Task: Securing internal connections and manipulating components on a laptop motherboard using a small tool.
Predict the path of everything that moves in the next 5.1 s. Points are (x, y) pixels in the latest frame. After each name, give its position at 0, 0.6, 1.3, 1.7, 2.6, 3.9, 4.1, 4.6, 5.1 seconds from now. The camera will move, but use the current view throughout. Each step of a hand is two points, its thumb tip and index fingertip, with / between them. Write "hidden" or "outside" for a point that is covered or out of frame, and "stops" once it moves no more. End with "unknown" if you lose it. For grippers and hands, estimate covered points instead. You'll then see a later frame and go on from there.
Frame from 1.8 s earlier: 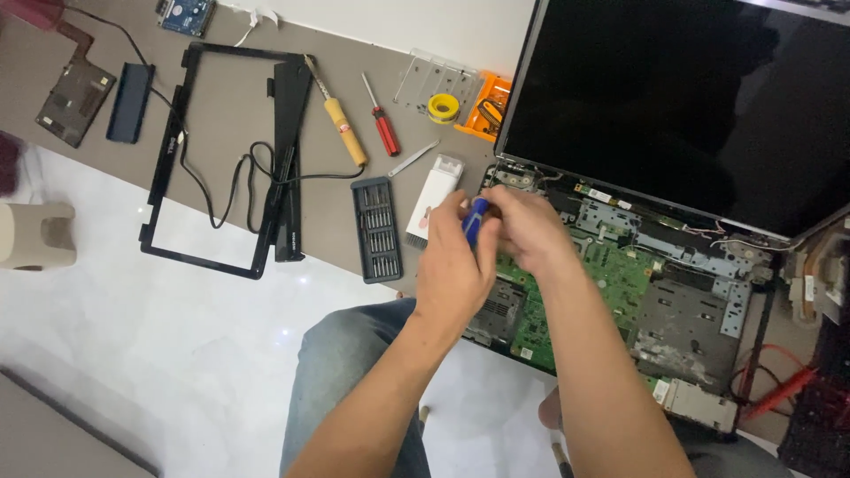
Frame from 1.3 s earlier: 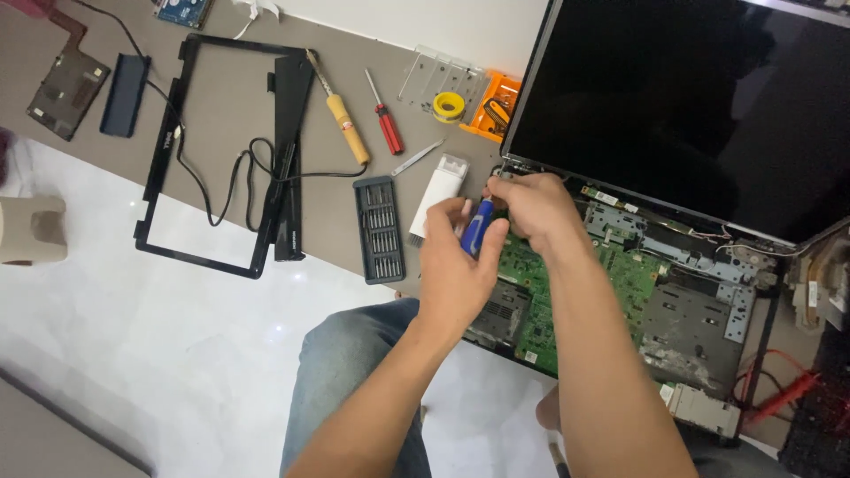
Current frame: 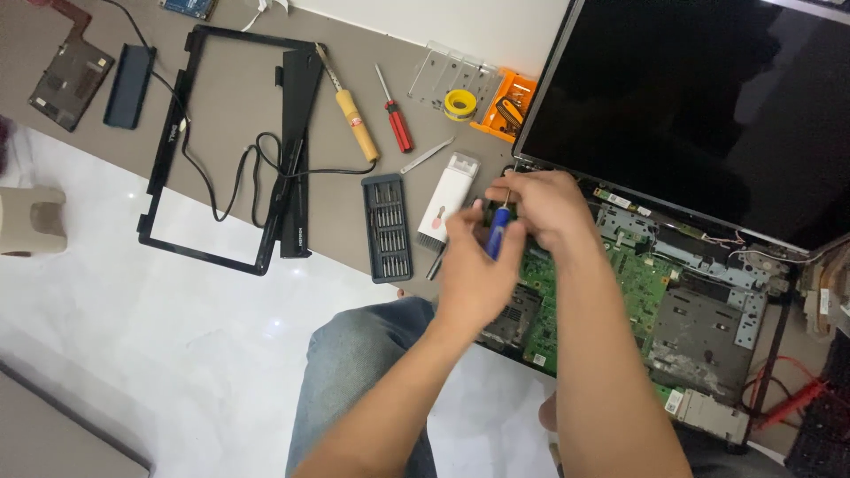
blue-handled screwdriver: (501, 223) (497, 213) (494, 196) (500, 212) (495, 202) (556, 296) (557, 296) (558, 302) (550, 302)
left hand: (518, 225)/(479, 217) (507, 224)/(498, 210) (499, 198)/(482, 171) (500, 227)/(506, 204) (492, 203)/(482, 189) (546, 298)/(553, 289) (543, 300)/(551, 292) (544, 303)/(552, 297) (537, 303)/(540, 303)
right hand: (511, 169)/(497, 180) (609, 210)/(599, 179) (628, 230)/(621, 188) (536, 123)/(530, 111) (622, 248)/(605, 243) (649, 292)/(650, 294) (655, 293)/(653, 294) (648, 298)/(645, 306) (631, 312)/(634, 311)

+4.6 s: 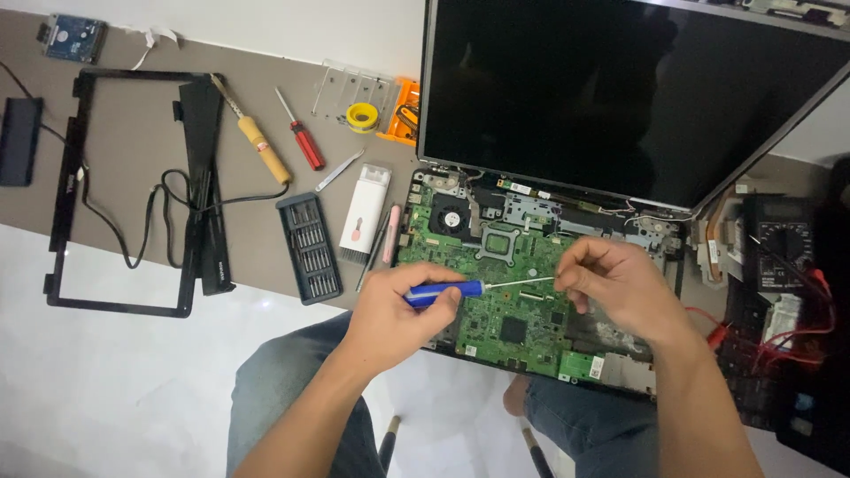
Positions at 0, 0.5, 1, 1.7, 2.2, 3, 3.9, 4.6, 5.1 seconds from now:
blue-handled screwdriver: (465, 289) (462, 290) (459, 286) (438, 238) (435, 235) (436, 232) (443, 224) stops
left hand: (452, 292)/(460, 285) (449, 293)/(454, 293) (438, 290)/(452, 291) (426, 247)/(433, 245) (424, 245)/(429, 244) (425, 241)/(430, 241) (441, 226)/(437, 225) stops
right hand: (556, 272)/(559, 280) (545, 287)/(549, 286) (540, 285)/(542, 261) (553, 210)/(564, 201) (553, 208)/(559, 201) (553, 197)/(560, 193) (547, 183)/(562, 190) (532, 188)/(550, 195) (526, 181)/(544, 197)

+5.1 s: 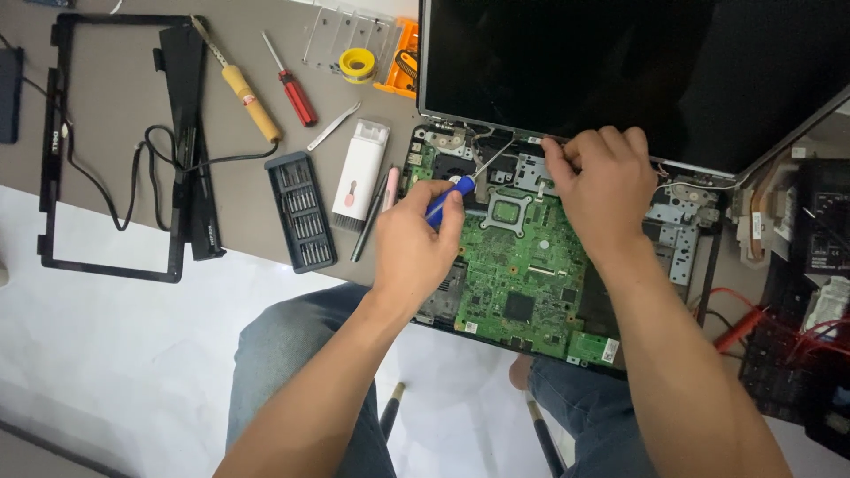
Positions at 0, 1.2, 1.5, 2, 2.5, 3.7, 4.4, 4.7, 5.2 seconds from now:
blue-handled screwdriver: (458, 190) (472, 190) (494, 191) (505, 198) (489, 205) (488, 206) (485, 207) (481, 206) (484, 214)
left hand: (453, 193)/(451, 192) (455, 197)/(458, 188) (493, 218)/(495, 194) (525, 228)/(528, 215) (492, 218)/(484, 226) (491, 222)/(472, 226) (484, 220)/(472, 225) (479, 219)/(467, 224) (480, 229)/(468, 233)
right hand: (551, 140)/(570, 159) (546, 138)/(567, 160) (548, 136)/(571, 162) (498, 168)/(506, 187) (498, 164)/(484, 178) (486, 168)/(488, 187) (485, 165)/(487, 189) (549, 148)/(559, 160) (578, 160)/(586, 146)

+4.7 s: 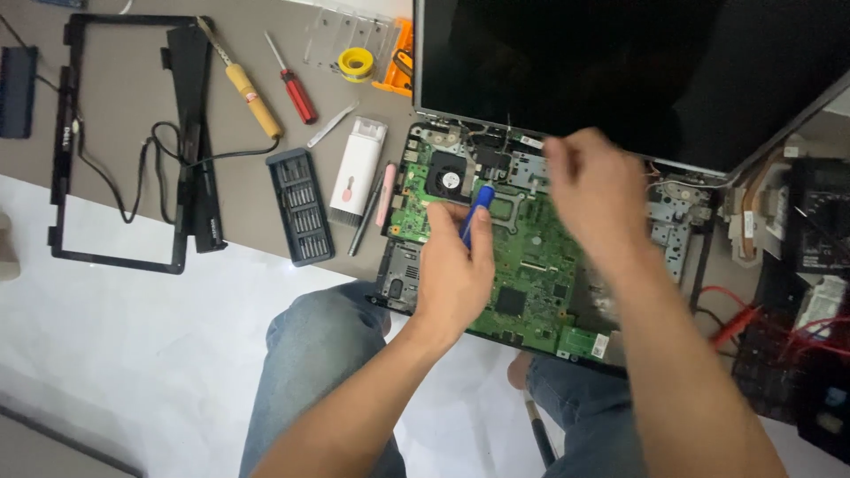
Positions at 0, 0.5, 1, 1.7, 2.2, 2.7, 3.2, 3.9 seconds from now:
blue-handled screwdriver: (482, 200) (485, 209) (312, 121) (300, 100) (308, 103) (300, 109) (468, 198) (472, 200)
left hand: (479, 213)/(469, 219) (480, 223)/(469, 227) (310, 139)/(306, 145) (298, 108)/(292, 120) (305, 106)/(295, 118) (282, 120)/(285, 129) (436, 199)/(439, 206) (448, 198)/(447, 203)
right hand: (549, 145)/(559, 158) (578, 158)/(586, 144) (568, 158)/(576, 140) (568, 157)/(573, 142) (569, 158)/(574, 146) (558, 156)/(552, 145) (612, 142)/(564, 126) (610, 143)/(582, 146)

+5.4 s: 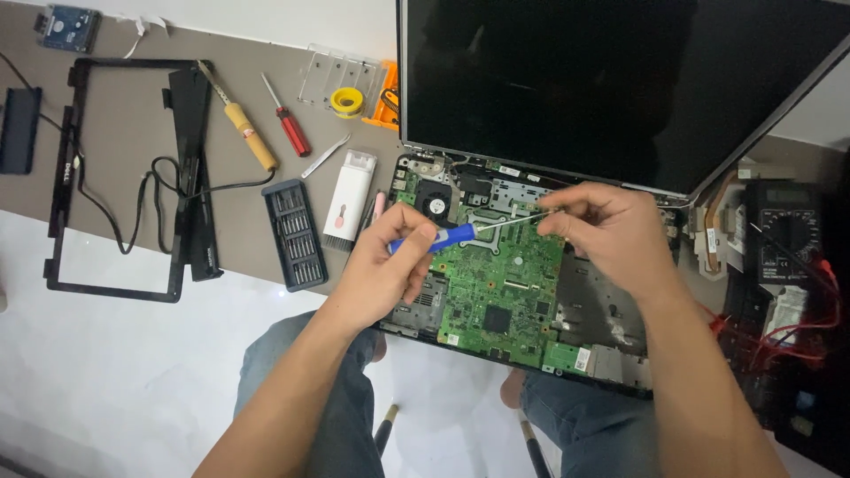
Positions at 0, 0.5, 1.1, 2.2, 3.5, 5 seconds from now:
blue-handled screwdriver: (456, 235) (424, 217) (434, 211) (451, 216) (449, 222) (446, 231)
left hand: (425, 227)/(432, 242) (401, 223)/(403, 232) (420, 215)/(419, 223) (440, 228)/(438, 223) (427, 235)/(429, 230) (414, 229)/(420, 235)
right hand: (536, 226)/(545, 204) (530, 181)/(538, 173) (528, 171)/(543, 173) (527, 173)/(542, 174) (512, 170)/(506, 162) (526, 176)/(508, 178)

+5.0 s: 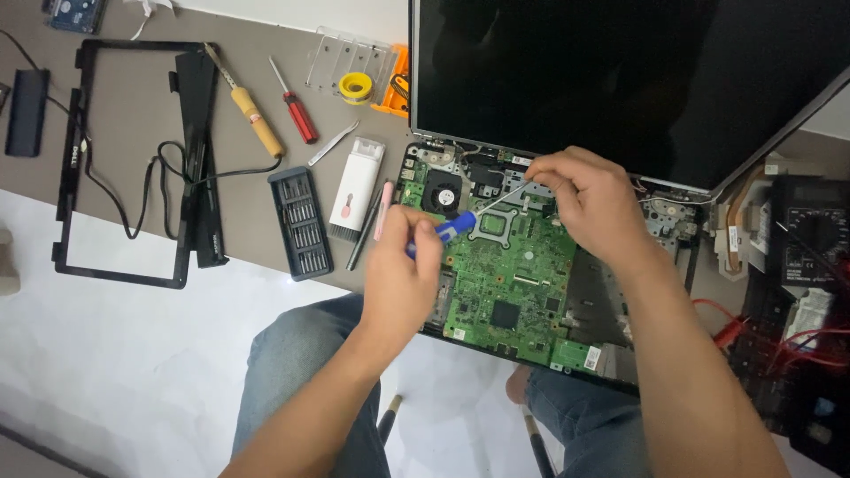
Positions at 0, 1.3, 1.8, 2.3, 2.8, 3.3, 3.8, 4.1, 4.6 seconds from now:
blue-handled screwdriver: (458, 226) (452, 224) (465, 225) (466, 226) (460, 229) (462, 229) (466, 231) (477, 233) (465, 228)
left hand: (425, 223)/(431, 229) (426, 223)/(446, 229) (442, 226)/(453, 225) (437, 227)/(455, 225) (432, 226)/(452, 229) (435, 227)/(453, 226) (441, 233)/(455, 229) (460, 238)/(463, 232) (443, 231)/(451, 226)
right hand: (544, 168)/(525, 170) (532, 183)/(524, 174) (534, 195)/(528, 179) (540, 184)/(532, 173) (538, 183)/(523, 176) (539, 185)/(529, 176) (535, 186)/(529, 179) (528, 191)/(530, 193) (531, 193)/(523, 169)

